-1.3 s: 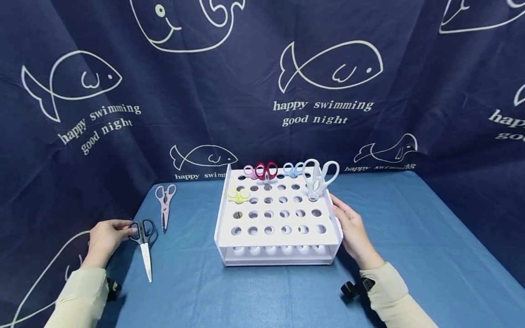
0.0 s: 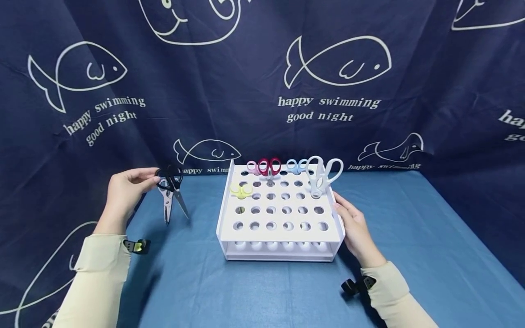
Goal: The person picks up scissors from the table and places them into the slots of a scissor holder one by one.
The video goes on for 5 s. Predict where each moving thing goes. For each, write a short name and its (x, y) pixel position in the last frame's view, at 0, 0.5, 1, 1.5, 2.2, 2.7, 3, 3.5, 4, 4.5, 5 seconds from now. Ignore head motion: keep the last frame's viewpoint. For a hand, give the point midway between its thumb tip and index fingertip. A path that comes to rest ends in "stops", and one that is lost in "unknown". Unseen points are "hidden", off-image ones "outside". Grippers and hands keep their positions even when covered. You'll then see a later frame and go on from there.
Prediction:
black-handled scissors: (174, 189) (181, 175) (191, 161) (213, 153) (238, 151) (258, 155) (264, 160) (272, 170) (279, 180) (281, 185) (283, 191)
left hand: (160, 173) (168, 160) (174, 143) (195, 130) (224, 130) (245, 132) (251, 136) (261, 147) (269, 158) (272, 165) (276, 172)

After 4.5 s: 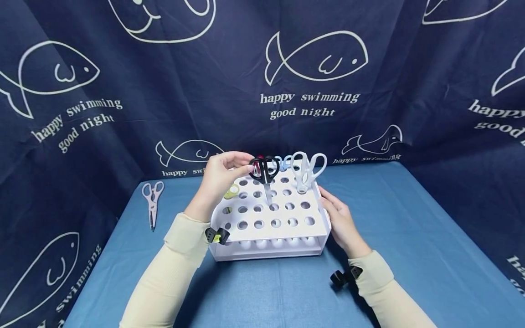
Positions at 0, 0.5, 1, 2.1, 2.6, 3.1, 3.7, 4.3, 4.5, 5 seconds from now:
black-handled scissors: (267, 183) (269, 189) (270, 191) (272, 197) stops
left hand: (257, 163) (261, 170) (263, 174) (266, 183) (266, 187) (266, 189) stops

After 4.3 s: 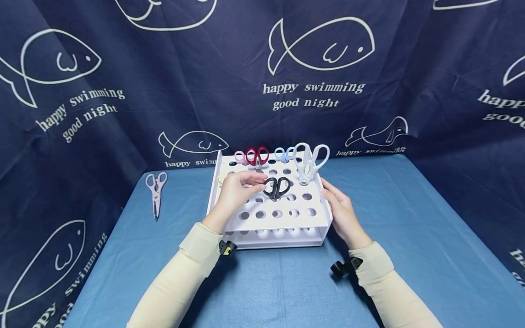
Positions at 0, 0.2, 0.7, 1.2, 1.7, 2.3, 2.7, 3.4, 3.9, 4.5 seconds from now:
left hand: (270, 182) (271, 182) (269, 184) (266, 182) (259, 178) (243, 171) (227, 168) (195, 168) (188, 174) (170, 173)

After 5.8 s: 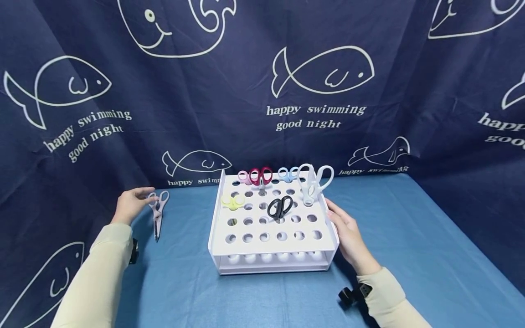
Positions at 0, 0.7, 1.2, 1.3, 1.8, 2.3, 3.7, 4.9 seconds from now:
large pale pink scissors: (157, 212) (158, 213) (158, 212) (159, 212) (159, 213) (158, 213) (155, 217) (148, 196)
left hand: (158, 194) (154, 198) (157, 200) (157, 200) (157, 202) (158, 201) (153, 198) (141, 177)

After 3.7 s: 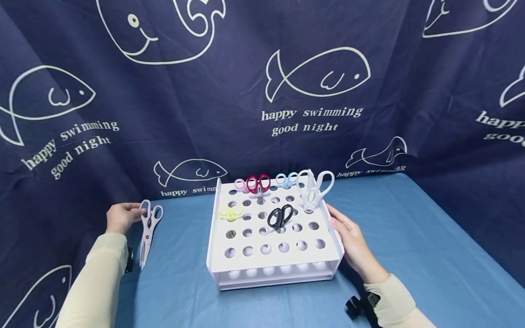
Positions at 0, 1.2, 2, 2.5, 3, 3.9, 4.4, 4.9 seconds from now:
large pale pink scissors: (148, 231) (140, 210) (143, 171) (163, 159) (186, 170) (217, 199) (223, 206) (226, 211)
left hand: (145, 210) (132, 189) (120, 147) (137, 134) (158, 145) (193, 176) (199, 184) (204, 190)

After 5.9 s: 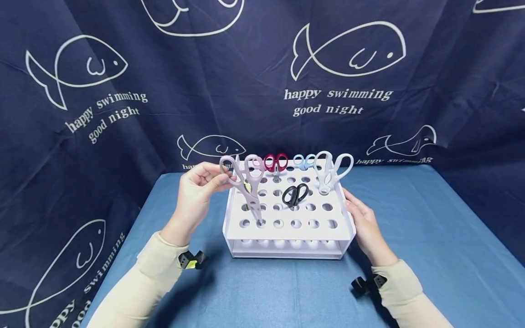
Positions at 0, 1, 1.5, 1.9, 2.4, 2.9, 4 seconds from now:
large pale pink scissors: (250, 194) (256, 207) (260, 210) stops
left hand: (231, 175) (242, 193) (248, 199) (248, 200) (249, 201) (248, 199) (245, 199)

